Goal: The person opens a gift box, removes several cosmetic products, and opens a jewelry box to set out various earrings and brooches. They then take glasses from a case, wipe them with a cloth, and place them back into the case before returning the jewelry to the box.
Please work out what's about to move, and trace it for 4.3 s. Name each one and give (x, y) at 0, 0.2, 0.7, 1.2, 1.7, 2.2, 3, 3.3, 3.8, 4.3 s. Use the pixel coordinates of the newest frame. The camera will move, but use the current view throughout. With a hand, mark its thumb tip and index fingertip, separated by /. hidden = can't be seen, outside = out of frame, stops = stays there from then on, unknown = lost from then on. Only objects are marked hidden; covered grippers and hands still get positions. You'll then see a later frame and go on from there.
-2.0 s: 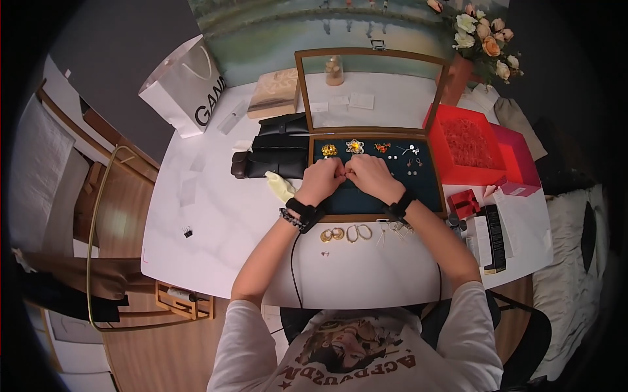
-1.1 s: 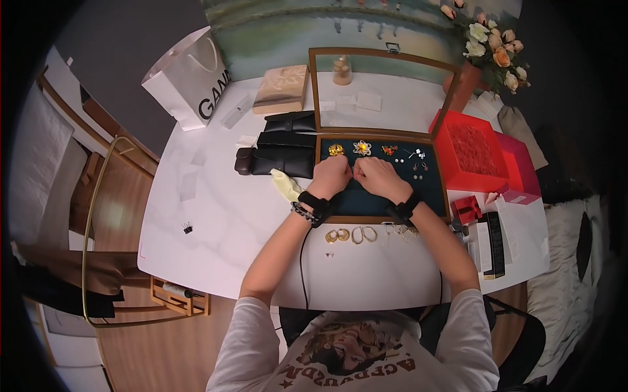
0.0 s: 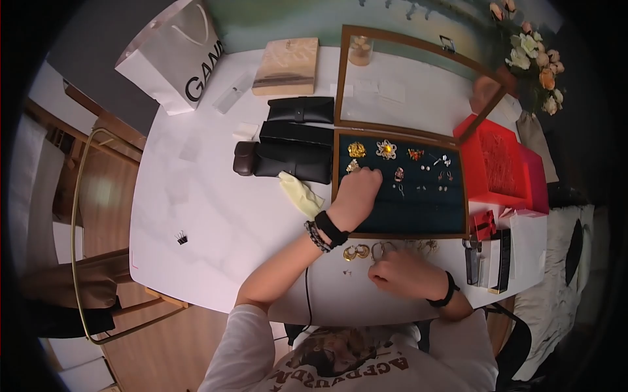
silver drop earring: (400, 189) (400, 189) (400, 189) (400, 189) (400, 189) (400, 189) (401, 184) (408, 189) (390, 267) (390, 275)
small metallic stud earring: (378, 176) (378, 196) (362, 269) stops
small metallic stud earring: (371, 276) (374, 269) (374, 266) (365, 264) (360, 273) (366, 273) stops
left hand: (371, 184)/(373, 182) (373, 198)/(374, 198) (362, 270)/(362, 267) (359, 275)/(359, 272) (358, 238)/(359, 236) (379, 186)/(377, 174) (395, 190)/(393, 184) (399, 188)/(397, 184) (381, 276)/(381, 274) (386, 261)/(381, 256)
right hand: (378, 275)/(383, 279) (382, 269)/(386, 273) (387, 268)/(390, 271) (378, 266)/(379, 268) (371, 271)/(376, 272) (404, 217)/(404, 218) (404, 191)/(406, 187) (413, 192)/(415, 189) (396, 271)/(396, 270) (403, 256)/(404, 256)

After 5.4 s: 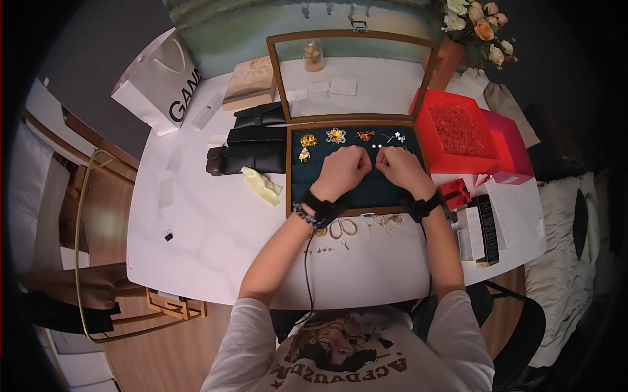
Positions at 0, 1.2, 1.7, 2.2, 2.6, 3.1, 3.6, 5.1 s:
pink stud earring: hidden hidden (397, 162) (387, 160) (398, 158) (399, 160) (389, 197) hidden
pink stud earring: hidden (401, 164) (404, 161) (414, 168) (413, 184) (410, 182) (385, 224) hidden
left hand: (367, 169)/(365, 167) (376, 194)/(375, 190) (396, 157)/(394, 156) (386, 171)/(387, 158) (395, 162)/(394, 159) (398, 159)/(395, 160) (387, 197)/(387, 195) (399, 148)/(392, 145)
right hand: (379, 165)/(383, 163) (399, 169)/(397, 169) (405, 161)/(407, 161) (415, 171)/(416, 169) (415, 187)/(416, 183) (413, 186)/(413, 182) (391, 226)/(390, 222) (410, 146)/(414, 147)

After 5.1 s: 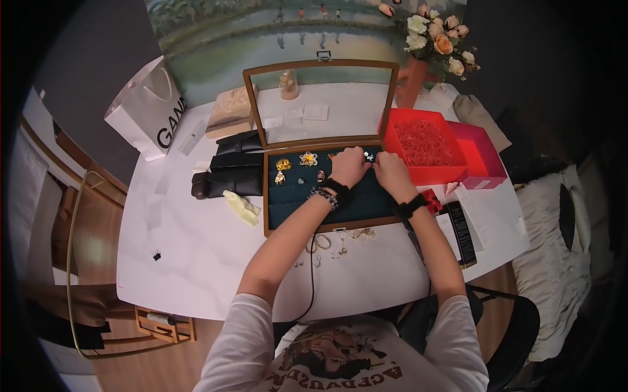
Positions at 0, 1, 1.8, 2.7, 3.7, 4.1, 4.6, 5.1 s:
blue-green stone jewel: (301, 181) (301, 181) (302, 180) hidden (368, 248) stops
pink jeweled ornament: (321, 175) (321, 175) (321, 175) (371, 235) (376, 246) stops
white pearl stud earring: (344, 166) (344, 166) (344, 166) (344, 166) (344, 166) (344, 164) (344, 162) (378, 207)
white pearl stud earring: (349, 166) (349, 166) (349, 166) (349, 166) (349, 166) (345, 165) (350, 163) (387, 227)
small hook earring: (369, 166) (352, 249) stops
small hook earring: (376, 165) (357, 247) stops
left hand: (366, 166)/(359, 163) (353, 252)/(351, 249) (305, 184)/(301, 179) (362, 241)/(358, 236) (327, 186)/(322, 181) (280, 186)/(275, 176) (345, 168)/(342, 163) (378, 210)/(376, 208)
right hand: (377, 163)/(381, 164) (361, 249)/(361, 248) (335, 188)/(337, 183) (374, 231)/(376, 225) (369, 183)/(371, 182) (347, 162)/(344, 157) (353, 162)/(355, 161) (391, 232)/(392, 228)

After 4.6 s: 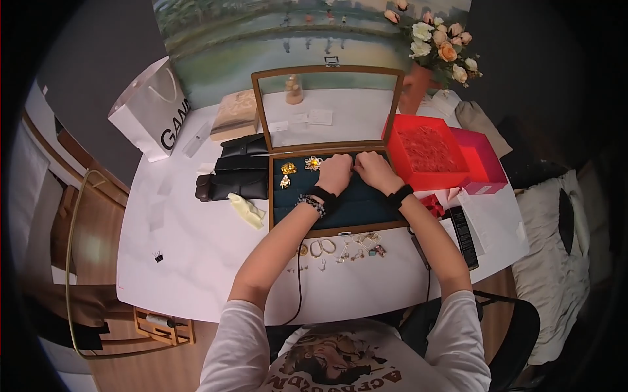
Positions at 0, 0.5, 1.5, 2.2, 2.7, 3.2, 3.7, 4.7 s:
silver sprig brooch: (370, 162) (370, 162) (367, 161) (335, 234) (305, 275) stops
small gold and white brooch: (286, 181) (286, 181) (284, 179) (298, 262) (298, 284) stops
white pearl stud earring: (349, 167) (383, 211) (387, 252) stops
white pearl stud earring: (355, 168) (392, 231) (392, 251) stops
left hand: (350, 172)/(347, 167) (383, 215)/(381, 212) (287, 182)/(280, 177) (295, 258)/(297, 257) (295, 281)/(294, 278) (328, 333)/(333, 328) (349, 306)/(366, 305) (335, 345)/(348, 342)
right hand: (358, 167)/(360, 166) (396, 236)/(396, 232) (371, 159)/(373, 157) (337, 240)/(339, 236) (310, 272)/(317, 272) (381, 307)/(399, 310) (364, 311)/(367, 306) (341, 246)/(343, 247)

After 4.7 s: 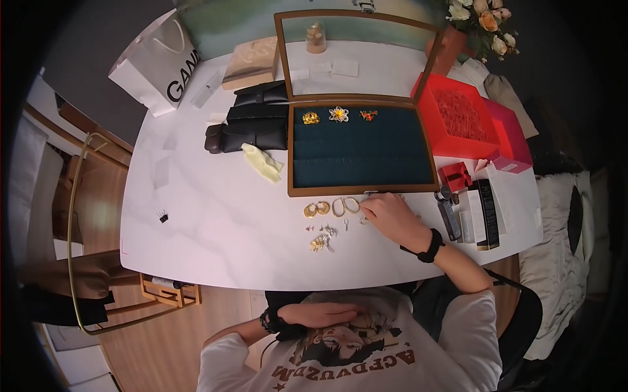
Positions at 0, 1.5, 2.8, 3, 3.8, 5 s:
round gold brooch: (311, 118) (311, 112) (349, 239) stops
silver flower brooch with amber center: (339, 115) (339, 115) (339, 115) (339, 115) (345, 115) (390, 232)
orange-red brooch: (368, 116) (363, 163) (368, 237) stops
left hand: (354, 316)/(366, 313) (319, 118)/(308, 108) (337, 166)/(331, 155) (337, 124)/(329, 114) (331, 140)/(329, 123) (265, 163)/(262, 150)
right hand: (368, 206)/(370, 208) (368, 171)/(370, 164) (375, 173)/(377, 172) (355, 128)/(361, 125) (345, 114)/(351, 111) (349, 209)/(354, 202)

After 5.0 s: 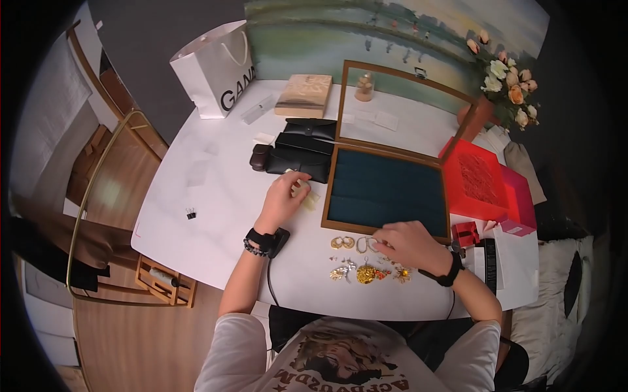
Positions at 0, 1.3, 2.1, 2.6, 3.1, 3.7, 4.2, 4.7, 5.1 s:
black leather glasses case: (298, 164) (312, 164) (388, 174) (387, 169) (386, 169) (391, 170) (389, 169) (393, 171) (317, 162)
sunglasses with red arms: hidden hidden hidden hidden hidden hidden hidden (419, 168) (432, 174)
left hand: (309, 191)/(309, 179) (288, 172)/(296, 175) (383, 151)/(401, 161) (366, 143)/(391, 159) (372, 143)/(392, 159) (380, 146)/(398, 162) (376, 148)/(392, 159) (377, 149)/(396, 155) (296, 151)/(298, 147)
right hand: (377, 245)/(381, 241) (320, 193)/(330, 158) (434, 156)/(438, 155) (409, 174)/(404, 165) (396, 184)/(388, 175) (400, 185)/(391, 180) (402, 182)/(408, 164) (418, 186)/(430, 168) (437, 183)/(447, 167)

